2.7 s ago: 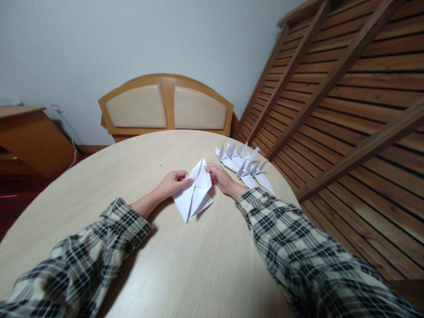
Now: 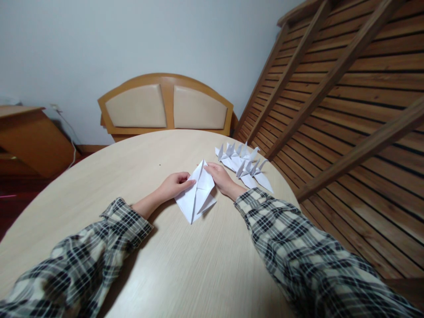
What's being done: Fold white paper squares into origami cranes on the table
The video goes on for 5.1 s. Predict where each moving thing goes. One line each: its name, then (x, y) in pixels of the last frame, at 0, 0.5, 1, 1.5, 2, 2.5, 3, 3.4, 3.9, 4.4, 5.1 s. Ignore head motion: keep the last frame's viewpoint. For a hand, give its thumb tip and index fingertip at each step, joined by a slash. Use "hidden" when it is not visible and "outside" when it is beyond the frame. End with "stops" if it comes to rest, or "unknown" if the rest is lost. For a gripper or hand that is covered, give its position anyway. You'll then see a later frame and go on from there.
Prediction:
partly folded white origami paper: (197, 192) (198, 190) (195, 187) (195, 190) (196, 188) (193, 178) (194, 179) (194, 181) (194, 181) (194, 181) (192, 176)
left hand: (196, 183)/(191, 187) (196, 182)/(191, 186) (194, 178)/(191, 183) (195, 179)/(189, 184) (195, 179)/(192, 183) (189, 172)/(188, 174) (191, 174)/(190, 174) (193, 176)/(191, 175) (193, 176)/(190, 173) (193, 176)/(190, 174) (188, 172)/(187, 170)
right hand: (203, 167)/(202, 171) (206, 162)/(203, 169) (202, 164)/(200, 170) (199, 167)/(202, 174) (202, 167)/(206, 172) (197, 170)/(201, 174) (196, 173)/(202, 174) (195, 175)/(201, 174) (195, 177)/(197, 171) (196, 177)/(198, 171) (198, 173)/(200, 169)

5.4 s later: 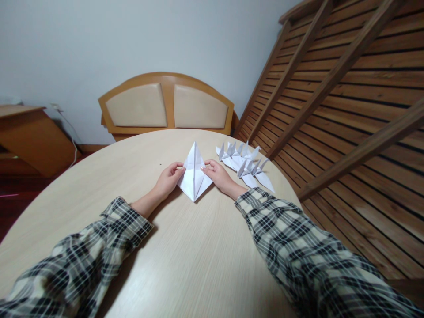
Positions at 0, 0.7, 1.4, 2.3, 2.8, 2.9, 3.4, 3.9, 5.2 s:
partly folded white origami paper: (194, 173) (194, 173) (198, 164) (192, 165) (198, 166) (200, 168) (197, 171) (197, 171) (192, 180)
left hand: (187, 169)/(187, 169) (185, 169)/(182, 158) (187, 182)/(195, 166) (188, 169)/(191, 166) (193, 170)/(195, 175) (189, 166)/(191, 175) (189, 170)/(192, 167) (191, 172)/(191, 168) (191, 171)/(191, 172)
right hand: (200, 169)/(202, 166) (202, 167)/(201, 164) (201, 166)/(199, 160) (200, 165)/(202, 173) (206, 160)/(206, 166) (205, 161)/(206, 167) (203, 165)/(203, 170) (201, 167)/(200, 169) (197, 173)/(200, 178)

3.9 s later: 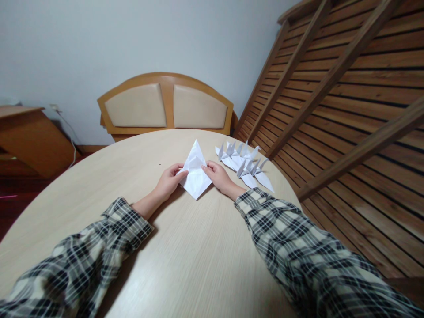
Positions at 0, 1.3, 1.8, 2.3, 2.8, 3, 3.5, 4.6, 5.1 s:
partly folded white origami paper: (196, 171) (192, 181) (195, 174) (193, 168) (189, 166) (191, 168) (186, 173) (188, 164) (193, 165)
left hand: (190, 172)/(191, 168) (190, 171)/(190, 172) (192, 173)/(191, 169) (187, 170)/(186, 166) (183, 168)/(183, 164) (185, 169)/(186, 165) (182, 165)/(184, 166) (188, 175)/(188, 164) (193, 179)/(193, 167)
right hand: (200, 167)/(200, 169) (197, 173)/(200, 179) (201, 168)/(202, 173) (204, 165)/(201, 166) (206, 166)/(203, 160) (206, 173)/(199, 162) (202, 175)/(197, 171) (198, 172)/(198, 170) (201, 166)/(203, 167)

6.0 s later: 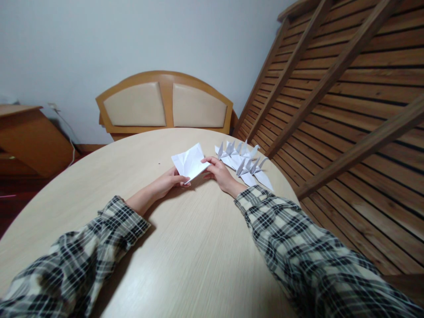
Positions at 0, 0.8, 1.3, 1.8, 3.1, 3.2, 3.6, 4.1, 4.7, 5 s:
partly folded white origami paper: (190, 163) (191, 162) (191, 162) (192, 162) (193, 164) (192, 165) (191, 167) (194, 166) (197, 168) (197, 170)
left hand: (191, 180)/(193, 172) (193, 187)/(196, 175) (198, 181)/(199, 176) (196, 177)/(197, 179) (196, 180)/(197, 179) (195, 179)/(196, 174) (194, 179)/(195, 171) (196, 180)/(194, 180) (188, 173)/(187, 165) (188, 174)/(188, 170)

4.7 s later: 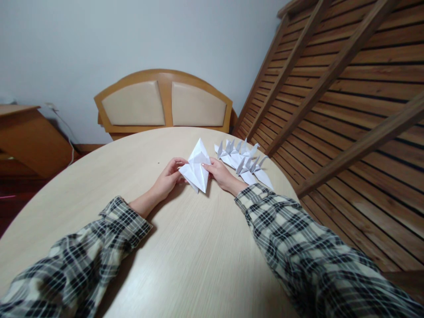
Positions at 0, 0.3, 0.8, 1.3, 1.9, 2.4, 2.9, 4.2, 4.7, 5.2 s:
partly folded white origami paper: (197, 168) (197, 169) (198, 170) (198, 171) (198, 165) (200, 160) (199, 160) stops
left hand: (188, 172)/(187, 164) (188, 174)/(188, 170) (188, 177)/(190, 172) (189, 176)/(190, 171) (194, 173)/(191, 160) (191, 174)/(195, 180) (194, 178)/(197, 175) (198, 179)/(197, 172) (196, 180)/(195, 183) (195, 173)/(193, 178)
right hand: (200, 165)/(199, 163) (199, 167)/(199, 165) (199, 168)/(200, 166) (198, 169)/(199, 166) (201, 164)/(202, 163) (204, 159)/(206, 158) (203, 160)/(206, 159) (200, 163)/(203, 163) stops

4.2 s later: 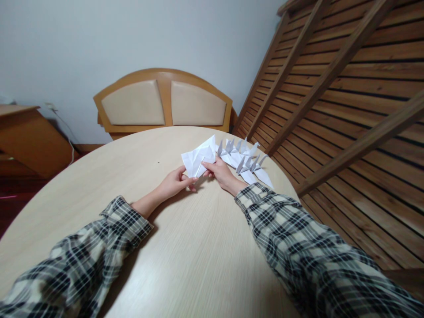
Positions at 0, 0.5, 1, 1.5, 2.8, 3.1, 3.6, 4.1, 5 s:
partly folded white origami paper: (199, 159) (197, 159) (197, 161) (197, 163) (195, 166) (194, 166) (194, 166) (194, 168) (194, 160)
left hand: (199, 179)/(198, 172) (197, 179)/(195, 183) (195, 173)/(194, 178) (189, 174)/(184, 172) (194, 170)/(190, 180) (191, 166)/(187, 180) (189, 165)/(187, 177) (189, 166)/(187, 177) (194, 172)/(191, 182)
right hand: (200, 162)/(204, 163) (197, 168)/(200, 165) (198, 167)/(202, 163) (195, 171)/(199, 163) (195, 176)/(195, 170) (193, 176)/(194, 171) (193, 169)/(195, 172) (194, 170)/(198, 176) (193, 170)/(197, 178)

